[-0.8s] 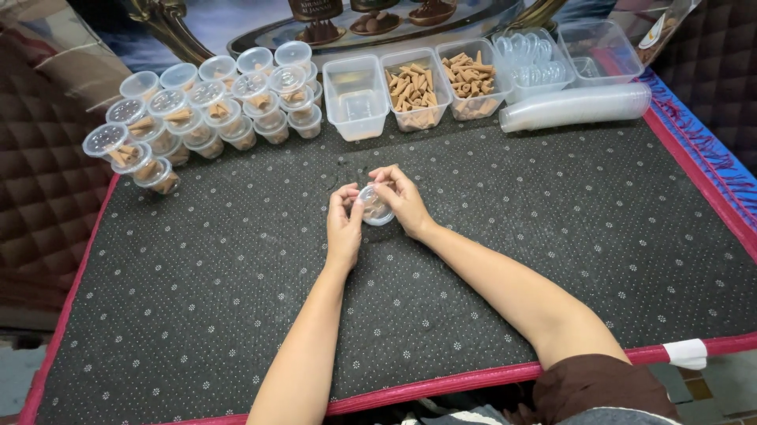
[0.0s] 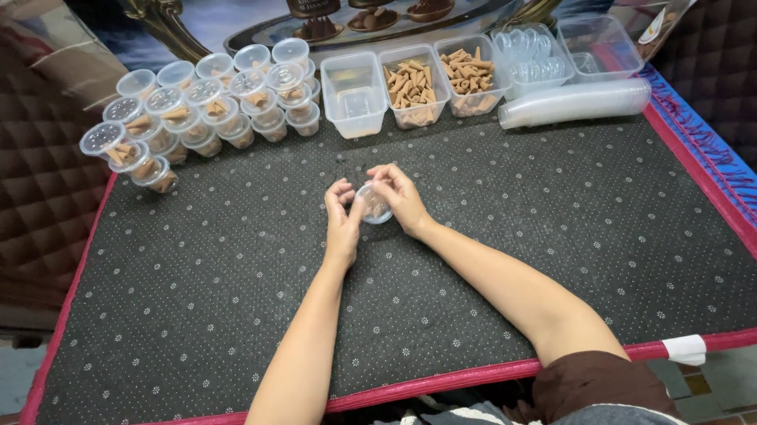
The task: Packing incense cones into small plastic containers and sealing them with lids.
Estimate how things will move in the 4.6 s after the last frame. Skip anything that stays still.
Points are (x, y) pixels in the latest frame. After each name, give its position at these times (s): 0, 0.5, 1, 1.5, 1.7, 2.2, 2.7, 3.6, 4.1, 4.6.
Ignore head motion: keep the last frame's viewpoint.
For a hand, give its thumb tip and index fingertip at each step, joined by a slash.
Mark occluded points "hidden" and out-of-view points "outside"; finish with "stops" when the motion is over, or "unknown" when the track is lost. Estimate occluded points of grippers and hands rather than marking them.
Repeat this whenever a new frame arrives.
small lidded plastic cup of incense cones: (374, 203) (378, 201) (378, 200) (378, 200) (373, 210) (377, 205) (377, 204) (376, 199) (352, 200) (349, 179)
left hand: (360, 198)/(351, 186) (366, 201)/(356, 191) (365, 199)/(357, 189) (362, 198)/(361, 188) (352, 193)/(354, 182) (358, 196)/(354, 185) (358, 195)/(355, 185) (359, 196)/(356, 180) (328, 193)/(328, 186) (344, 193)/(333, 187)
right hand: (372, 182)/(374, 183) (375, 178)/(378, 181) (376, 178)/(379, 181) (375, 179)/(378, 181) (367, 186)/(370, 188) (373, 179)/(375, 183) (373, 180)/(373, 181) (377, 177)/(375, 179) (364, 188)/(362, 178) (362, 171)/(361, 172)

